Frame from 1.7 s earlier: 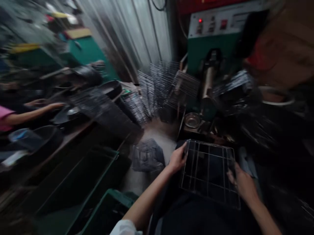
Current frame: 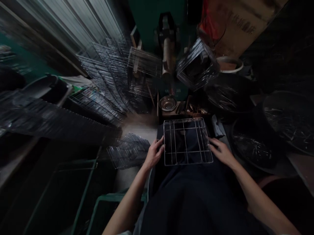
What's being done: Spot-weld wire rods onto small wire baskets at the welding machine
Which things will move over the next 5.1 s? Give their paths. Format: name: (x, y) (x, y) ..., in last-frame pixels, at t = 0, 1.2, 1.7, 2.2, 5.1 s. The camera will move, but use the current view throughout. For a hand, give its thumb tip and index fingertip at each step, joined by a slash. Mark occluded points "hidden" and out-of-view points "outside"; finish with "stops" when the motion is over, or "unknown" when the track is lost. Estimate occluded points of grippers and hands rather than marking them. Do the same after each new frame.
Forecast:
small wire basket: (187, 142) (183, 151) (199, 117) (187, 124) hidden
left hand: (164, 145)/(164, 136) (184, 134)/(193, 109) (189, 122)/(200, 91) (180, 128)/(184, 110) unknown
right hand: (208, 145)/(204, 136) (210, 165)/(210, 146) (277, 123)/(276, 118) (263, 127)/(264, 127) (289, 119)/(289, 124)

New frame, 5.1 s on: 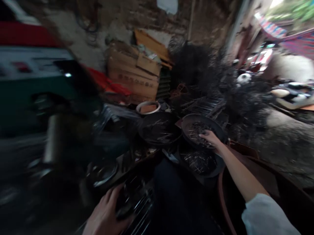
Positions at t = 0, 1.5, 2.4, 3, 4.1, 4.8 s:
small wire basket: hidden (77, 218) (60, 226) (64, 224) (70, 201) (74, 194)
bunch of short wire rods: (202, 136) (106, 204) (97, 201) (97, 200) (99, 177) (101, 176)
right hand: (198, 135)/(200, 137) (108, 205)/(88, 210) (94, 203)/(79, 204) (91, 200)/(80, 201) (91, 181)/(93, 182) (96, 179)/(100, 179)

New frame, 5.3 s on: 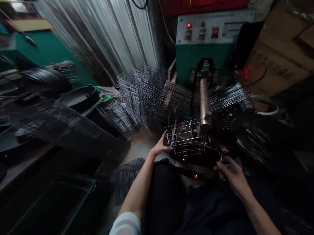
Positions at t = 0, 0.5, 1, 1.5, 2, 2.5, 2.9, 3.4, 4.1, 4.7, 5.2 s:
small wire basket: (184, 138) (187, 141) (209, 151) (216, 150) (217, 152) (215, 147) (214, 147) (209, 142) (206, 134) (202, 142) (190, 138)
bunch of short wire rods: (220, 160) (211, 166) (209, 165) (208, 153) (207, 158) (209, 157) (208, 155) (206, 146) (207, 140) (217, 149) (221, 161)
left hand: (172, 149)/(167, 131) (175, 154)/(169, 136) (195, 161)/(191, 135) (202, 163)/(195, 137) (203, 164)/(196, 137) (203, 159)/(195, 134) (202, 157)/(194, 133) (199, 149)/(192, 128) (197, 142)/(190, 122) (183, 155)/(179, 133) (178, 150)/(172, 133)
right hand: (217, 162)/(220, 163) (222, 171)/(204, 162) (204, 164)/(199, 164) (208, 161)/(200, 154) (210, 164)/(200, 157) (208, 157)/(198, 153) (207, 154)/(198, 150) (204, 145)/(203, 143) (204, 138)/(204, 139) (216, 148)/(216, 148) (218, 159)/(223, 163)

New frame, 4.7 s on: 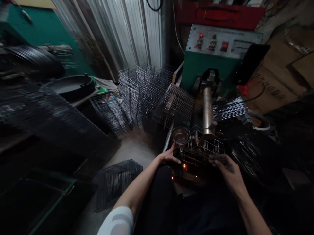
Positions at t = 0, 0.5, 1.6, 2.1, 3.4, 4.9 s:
small wire basket: (200, 150) (188, 144) (207, 172) (211, 167) (212, 161) (205, 151)
bunch of short wire rods: (216, 161) (220, 174) (211, 181) (203, 172) (205, 165) (205, 153)
left hand: (179, 162)/(176, 138) (174, 156)/(170, 137) (197, 180)/(193, 147) (198, 179)/(194, 148) (201, 169)/(197, 151) (198, 155)/(193, 141)
right hand: (215, 159)/(215, 159) (218, 171)/(222, 175) (212, 182)/(205, 178) (205, 179)/(194, 171) (207, 168)/(198, 162) (203, 152)/(202, 153)

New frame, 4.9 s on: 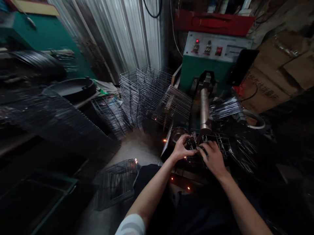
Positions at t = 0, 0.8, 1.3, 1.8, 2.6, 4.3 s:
small wire basket: (202, 148) (199, 146) (199, 149) (184, 158) (212, 160) (207, 143)
bunch of short wire rods: (202, 149) (207, 147) (227, 167) (214, 181) (202, 166) (203, 146)
left hand: (196, 151)/(191, 139) (191, 151)/(186, 133) (186, 161)/(182, 147) (172, 168)/(167, 146) (198, 171)/(191, 145) (196, 149)/(189, 131)
right hand: (200, 148)/(199, 149) (204, 146)/(204, 146) (223, 166)/(224, 163) (222, 189)/(213, 176) (203, 170)/(196, 163) (201, 143)/(201, 144)

